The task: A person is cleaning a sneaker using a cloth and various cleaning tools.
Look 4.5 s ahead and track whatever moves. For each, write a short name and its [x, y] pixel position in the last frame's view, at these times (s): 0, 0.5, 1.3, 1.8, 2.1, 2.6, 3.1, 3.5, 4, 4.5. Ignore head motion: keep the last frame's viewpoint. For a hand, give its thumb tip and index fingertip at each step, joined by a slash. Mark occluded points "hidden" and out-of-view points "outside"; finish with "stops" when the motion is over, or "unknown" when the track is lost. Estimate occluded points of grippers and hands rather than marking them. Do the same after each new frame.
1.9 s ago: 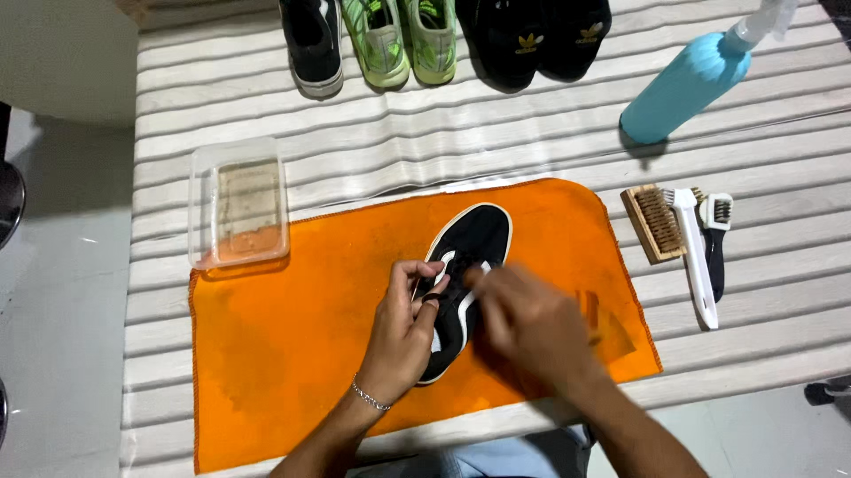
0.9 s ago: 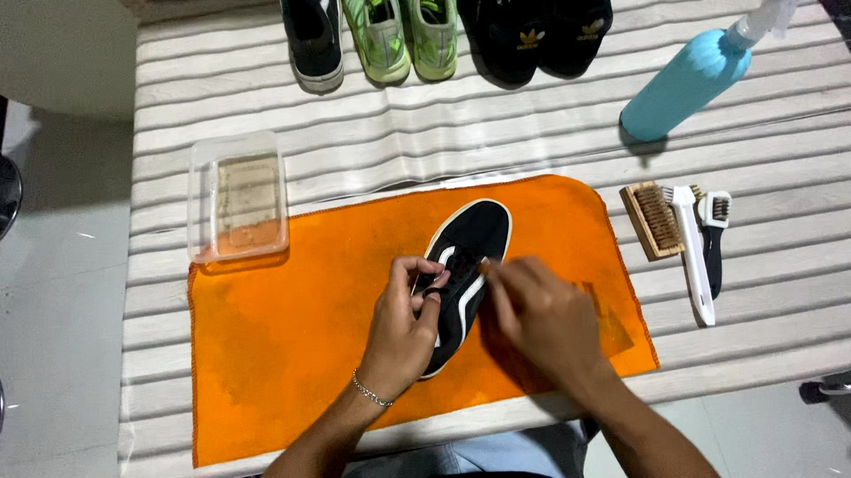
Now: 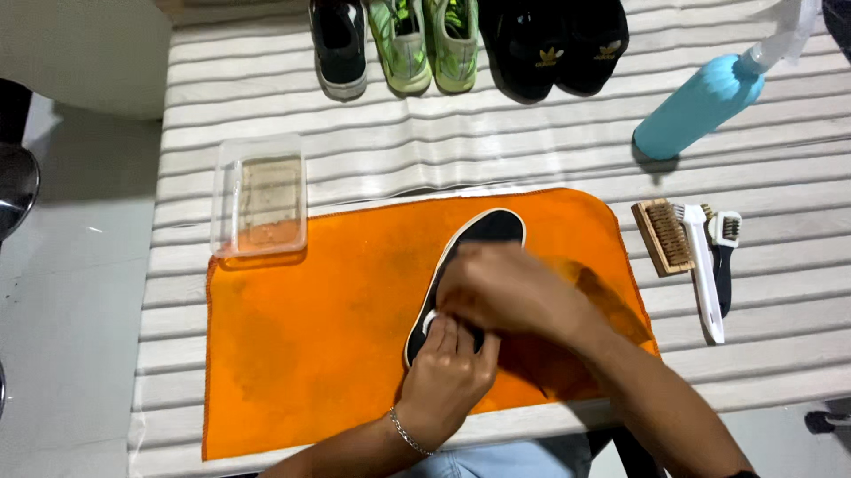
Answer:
black sneaker with white stripes: [457, 289] [454, 287] [456, 287] [461, 287] [462, 306] [477, 307] stops
small orange cleaning cloth: [561, 316] [558, 316] [562, 318] [559, 321] [542, 307] [559, 290] [596, 291] [682, 245] [579, 359] [595, 307]
left hand: [477, 335]/[479, 322] [471, 330]/[482, 323] [465, 326]/[475, 332] [469, 330]/[482, 306] [512, 330]/[467, 270] [506, 257]/[506, 238] [566, 287]/[572, 272] [631, 229]/[649, 219] [528, 430]/[582, 406] [568, 336]/[557, 322]
right hand: [463, 285]/[452, 291] [466, 259]/[452, 270] [449, 288]/[447, 295] [460, 265]/[457, 260] [456, 265]/[466, 226] [553, 266]/[574, 245] [612, 298]/[632, 278] [691, 242]/[713, 194] [618, 433]/[627, 431] [618, 343]/[615, 320]

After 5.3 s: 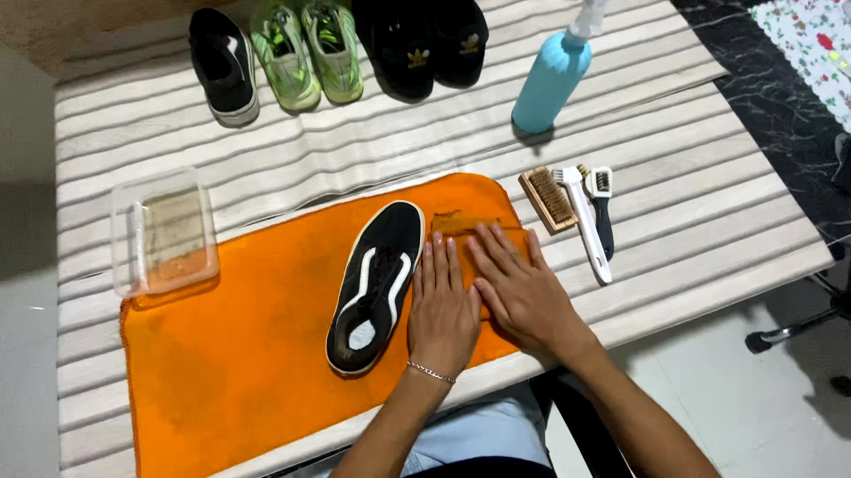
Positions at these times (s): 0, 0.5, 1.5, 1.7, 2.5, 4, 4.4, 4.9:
black sneaker with white stripes: [376, 287] [376, 287] [361, 282] [347, 275] [367, 289] [374, 303] [371, 308] [314, 278]
small orange cleaning cloth: [475, 263] [480, 266] [449, 151] stops
left hand: [471, 283]/[452, 238] [442, 351]/[440, 324] [358, 347]/[308, 309] [281, 290]/[246, 241] [330, 220]/[347, 196] [391, 357]/[398, 349] [361, 307]/[346, 298] [302, 284]/[267, 259]
right hand: [475, 277]/[463, 233] [463, 320]/[454, 261] [383, 218]/[371, 216] [417, 271]/[408, 259] [362, 247]/[370, 214] [368, 215]/[347, 213] [382, 296]/[392, 276] [320, 270]/[332, 239]

